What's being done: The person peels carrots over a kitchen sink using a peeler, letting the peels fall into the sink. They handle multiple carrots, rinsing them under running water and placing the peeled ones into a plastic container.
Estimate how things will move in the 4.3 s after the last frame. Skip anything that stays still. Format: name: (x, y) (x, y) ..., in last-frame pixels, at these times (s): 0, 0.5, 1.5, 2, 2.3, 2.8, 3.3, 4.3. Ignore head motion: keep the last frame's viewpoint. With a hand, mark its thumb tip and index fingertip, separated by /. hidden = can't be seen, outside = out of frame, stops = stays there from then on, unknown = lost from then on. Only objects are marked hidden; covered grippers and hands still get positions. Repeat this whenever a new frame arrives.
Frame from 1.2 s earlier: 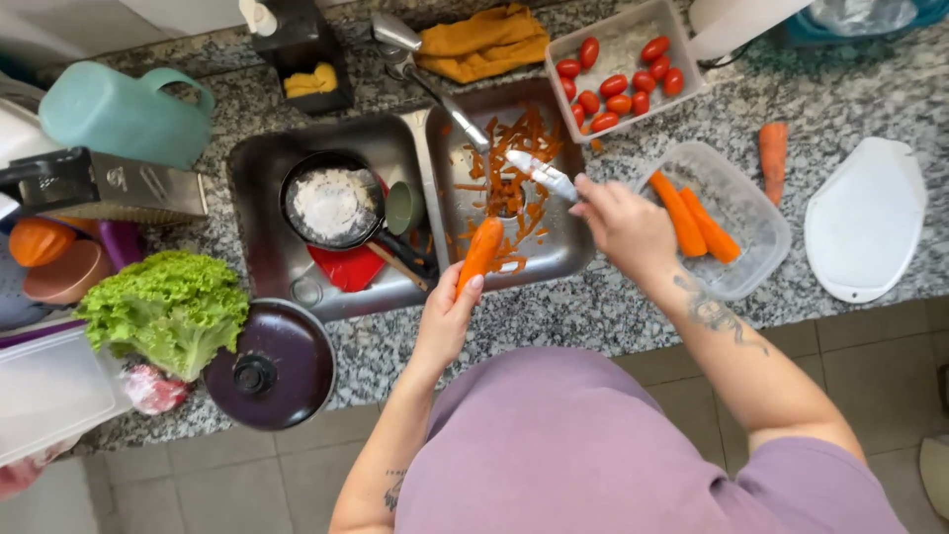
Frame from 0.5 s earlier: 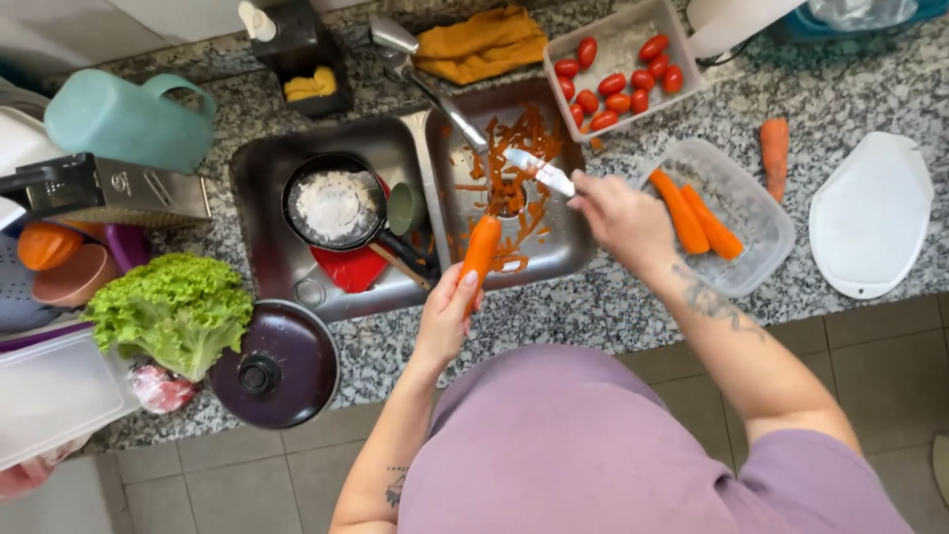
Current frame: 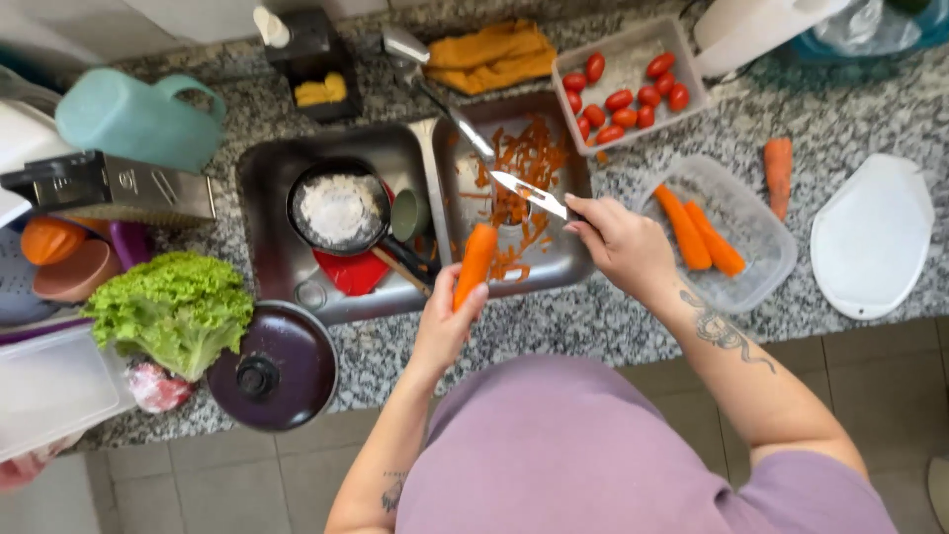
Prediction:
peeled orange carrot: (474, 266) (481, 265) (484, 269) (482, 271) (480, 278) (481, 279) (478, 285) (516, 307)
metal peeler with black handle: (546, 202) (524, 233) (553, 201) (513, 252) (513, 262) (553, 200) (518, 236) (526, 266)
left hand: (484, 288)/(475, 270) (476, 282)/(485, 278) (482, 287)/(489, 275) (486, 287)/(492, 277) (477, 284)/(492, 273) (476, 285)/(496, 274) (463, 279)/(503, 289) (503, 307)/(521, 331)
right hand: (570, 227)/(565, 203) (558, 256)/(546, 231) (575, 227)/(572, 199) (546, 270)/(536, 250) (544, 283)/(535, 253) (577, 226)/(572, 201) (550, 261)/(541, 237) (534, 319)/(542, 287)

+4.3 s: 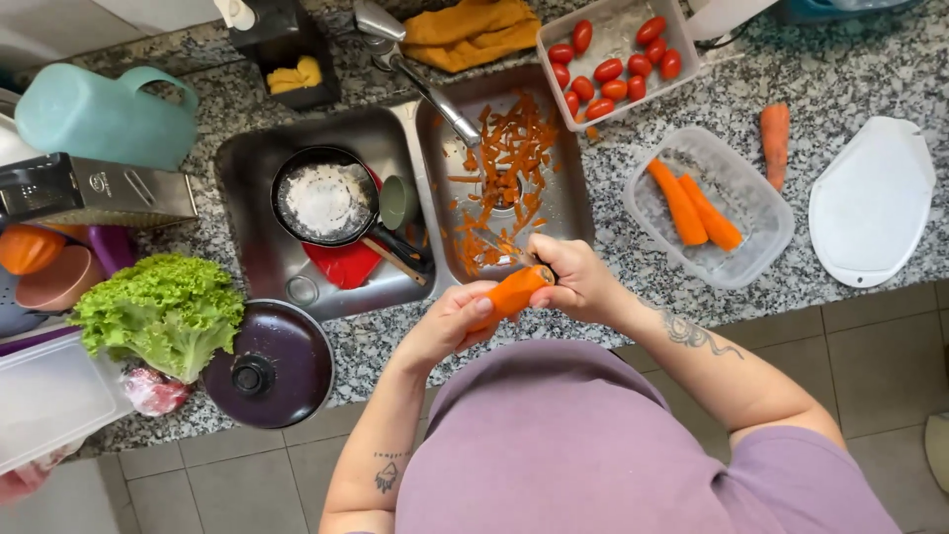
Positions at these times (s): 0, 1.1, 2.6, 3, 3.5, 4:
peeled orange carrot: (509, 295) (473, 183) (488, 146) (651, 146) (741, 160) (741, 160)
metal peeler with black handle: (517, 252) (506, 176) (594, 48) (671, 137) (754, 166) (767, 171)
left hand: (494, 297)/(514, 320) (506, 164)/(486, 165) (520, 146)/(506, 143) (606, 167)/(601, 120) (583, 129)/(579, 126) (594, 147)/(585, 139)
right hand: (527, 306)/(535, 272) (503, 187)/(509, 172) (572, 103)/(598, 91) (629, 167)/(665, 166) (732, 194)/(763, 186) (737, 195)/(770, 192)

